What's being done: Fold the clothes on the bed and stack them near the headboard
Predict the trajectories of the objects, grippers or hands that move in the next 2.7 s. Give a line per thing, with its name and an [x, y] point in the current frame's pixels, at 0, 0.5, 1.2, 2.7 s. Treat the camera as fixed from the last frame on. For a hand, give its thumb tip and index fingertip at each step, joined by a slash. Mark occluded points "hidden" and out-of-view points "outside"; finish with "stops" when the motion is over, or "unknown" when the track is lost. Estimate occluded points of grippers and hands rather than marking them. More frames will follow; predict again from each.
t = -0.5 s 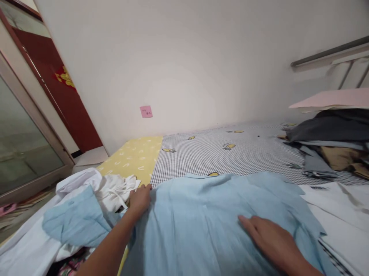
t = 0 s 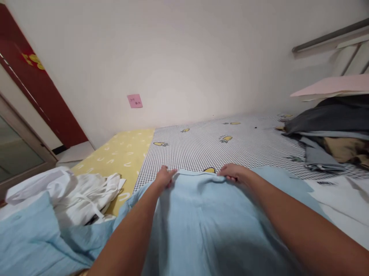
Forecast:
light blue shirt: [210, 230] [214, 228] [209, 266] [209, 266]
left hand: [176, 170]/[171, 168] [174, 182]/[172, 166] [158, 256]/[170, 235] unknown
right hand: [220, 171]/[222, 168] [228, 168]/[227, 155] [224, 228]/[212, 213] outside

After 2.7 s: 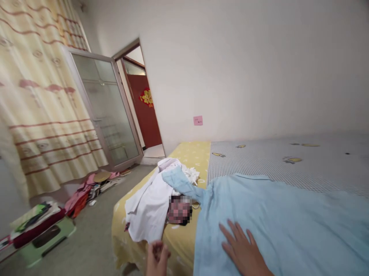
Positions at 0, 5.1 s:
light blue shirt: [265, 230] outside
right hand: [225, 243]/[220, 225] outside

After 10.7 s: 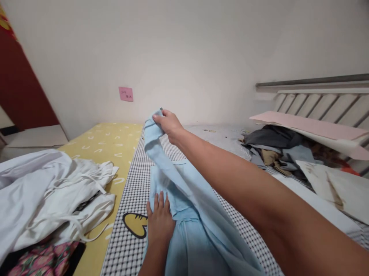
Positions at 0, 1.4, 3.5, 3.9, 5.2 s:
light blue shirt: [193, 222] [200, 214] outside outside [191, 259]
left hand: [169, 210]/[167, 196] [169, 210]/[167, 195] [193, 238]/[188, 227] outside [158, 188]/[153, 180]
right hand: [151, 121]/[154, 122] [187, 120]/[189, 119] outside outside outside

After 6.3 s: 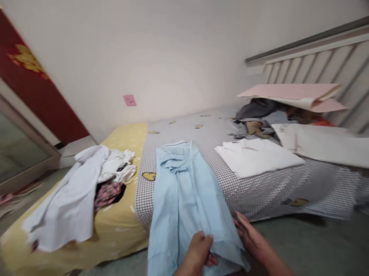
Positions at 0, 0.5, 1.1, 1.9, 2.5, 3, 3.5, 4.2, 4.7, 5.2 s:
light blue shirt: [187, 205] [187, 210] [188, 207] [189, 206] [183, 184] [184, 179] [182, 179] [180, 174] [180, 171] [181, 171]
left hand: [219, 234]/[214, 242] [165, 267]/[161, 248] [146, 268]/[151, 254] [163, 247]/[171, 230] [171, 196]/[171, 199] [163, 183]/[162, 181] unknown
right hand: [235, 213]/[232, 213] [212, 218]/[213, 210] [183, 236]/[186, 235] [235, 222]/[225, 210] [201, 184]/[199, 186] [204, 170]/[202, 168] [202, 158]/[203, 156] [192, 174]/[190, 167] stops

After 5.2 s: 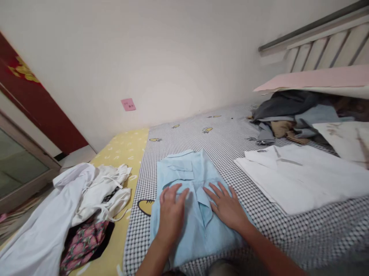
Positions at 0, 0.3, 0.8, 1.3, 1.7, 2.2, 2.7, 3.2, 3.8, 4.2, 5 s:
left hand: [179, 198]/[187, 189] [196, 201]/[205, 196] [191, 201]/[187, 191] [189, 204]/[188, 199] [184, 201]/[183, 204] [185, 200]/[185, 201] [182, 201]/[185, 199] [191, 193]/[194, 193] [190, 196]/[196, 199] [158, 196]/[167, 190] [173, 206]/[175, 196]
right hand: [210, 201]/[204, 189] [213, 202]/[205, 188] [213, 198]/[207, 185] [202, 196]/[204, 193] [194, 191]/[194, 190] [194, 200]/[194, 194] [198, 196]/[196, 189] [224, 188]/[226, 191] [200, 200]/[193, 194] [198, 204]/[193, 195] [190, 204]/[188, 193]

